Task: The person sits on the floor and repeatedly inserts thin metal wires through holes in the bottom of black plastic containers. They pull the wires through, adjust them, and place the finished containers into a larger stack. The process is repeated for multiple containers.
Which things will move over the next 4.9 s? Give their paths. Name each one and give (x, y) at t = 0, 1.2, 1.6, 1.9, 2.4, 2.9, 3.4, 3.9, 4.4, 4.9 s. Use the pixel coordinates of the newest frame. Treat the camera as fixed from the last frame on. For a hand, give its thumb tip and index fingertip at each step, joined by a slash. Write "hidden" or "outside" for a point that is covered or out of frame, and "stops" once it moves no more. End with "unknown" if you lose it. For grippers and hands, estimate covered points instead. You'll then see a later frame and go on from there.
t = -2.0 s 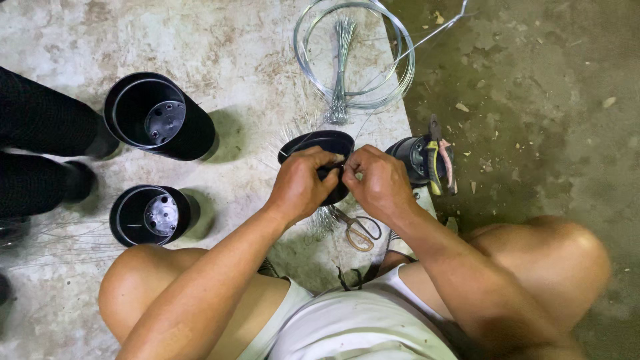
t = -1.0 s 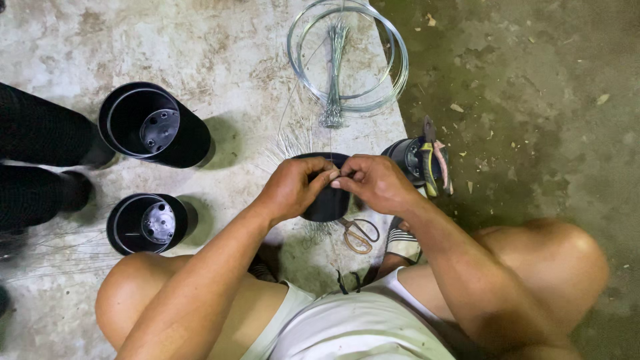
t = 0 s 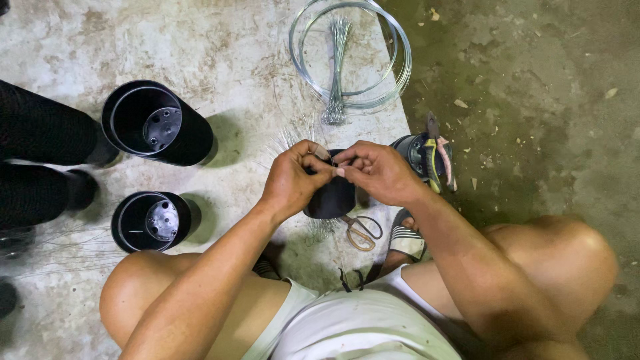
black plastic pot: (329, 186) (318, 195) (317, 197) (313, 199) (309, 202) (323, 209) (312, 190) (304, 185) stops
thin wire hanger with hook: (300, 85) (307, 92) (310, 92) (310, 92) (309, 87) (333, 84) (306, 84) (272, 72) stops
left hand: (335, 173)/(327, 163) (332, 161)/(326, 164) (332, 158)/(325, 159) (333, 158)/(325, 158) (329, 155)/(322, 153) (334, 161)/(330, 160) (294, 128)/(298, 132) (259, 108)/(270, 118) stops
right hand: (339, 172)/(337, 164) (329, 178)/(338, 175) (333, 179)/(334, 181) (332, 190)/(334, 189) (327, 187)/(331, 188) (365, 135)/(380, 121) (408, 122)/(409, 118) (368, 147)/(364, 142) (363, 154)/(358, 151) (361, 152)/(356, 147)

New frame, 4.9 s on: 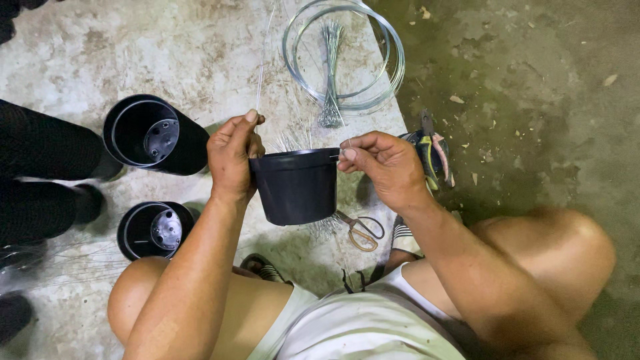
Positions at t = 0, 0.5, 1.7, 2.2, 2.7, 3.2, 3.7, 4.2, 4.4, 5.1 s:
black plastic pot: (295, 186) (299, 186) (330, 146) (331, 161) (331, 174) (324, 175) (314, 183) (312, 192) (309, 189) (290, 153)
thin wire hanger with hook: (260, 75) (271, 73) (286, 87) (299, 88) (315, 91) (297, 97) (294, 98) (290, 98) (286, 99) (217, 114)
left hand: (251, 113)/(261, 122) (258, 117)/(268, 125) (334, 173)/(335, 169) (332, 166)/(322, 156) (334, 171)/(334, 153) (322, 152)/(324, 158) (327, 159)/(326, 157) (319, 158)/(317, 156) (316, 162)/(312, 159) (236, 164)/(234, 156)
right hand: (351, 151)/(346, 146) (340, 160)/(340, 147) (343, 175)/(349, 166) (343, 174)/(341, 158) (340, 164)/(340, 164) (334, 169)/(335, 169) (330, 171)/(339, 166) (330, 188)/(328, 181) (323, 192)/(324, 186) (309, 185)/(303, 176)

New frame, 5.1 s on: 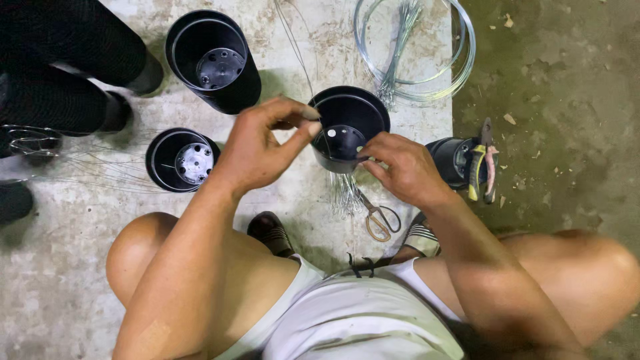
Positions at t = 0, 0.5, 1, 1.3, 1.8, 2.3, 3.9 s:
black plastic pot: (347, 128) (328, 137) (304, 143) (287, 146) (210, 138) (190, 158) (181, 154)
thin wire hanger with hook: (302, 65) (252, 63) (202, 85) (162, 101) (22, 138) (28, 161) hidden
left hand: (312, 125)/(310, 115) (226, 62)/(220, 29) (179, 61)/(196, 49) (135, 74)/(152, 67) outside (31, 172)/outside unknown
right hand: (366, 167)/(362, 156) (346, 173)/(343, 165) (322, 177)/(316, 169) (301, 177)/(295, 169) (223, 176)/(215, 168) (202, 187)/(201, 179) (348, 182)/(350, 185)

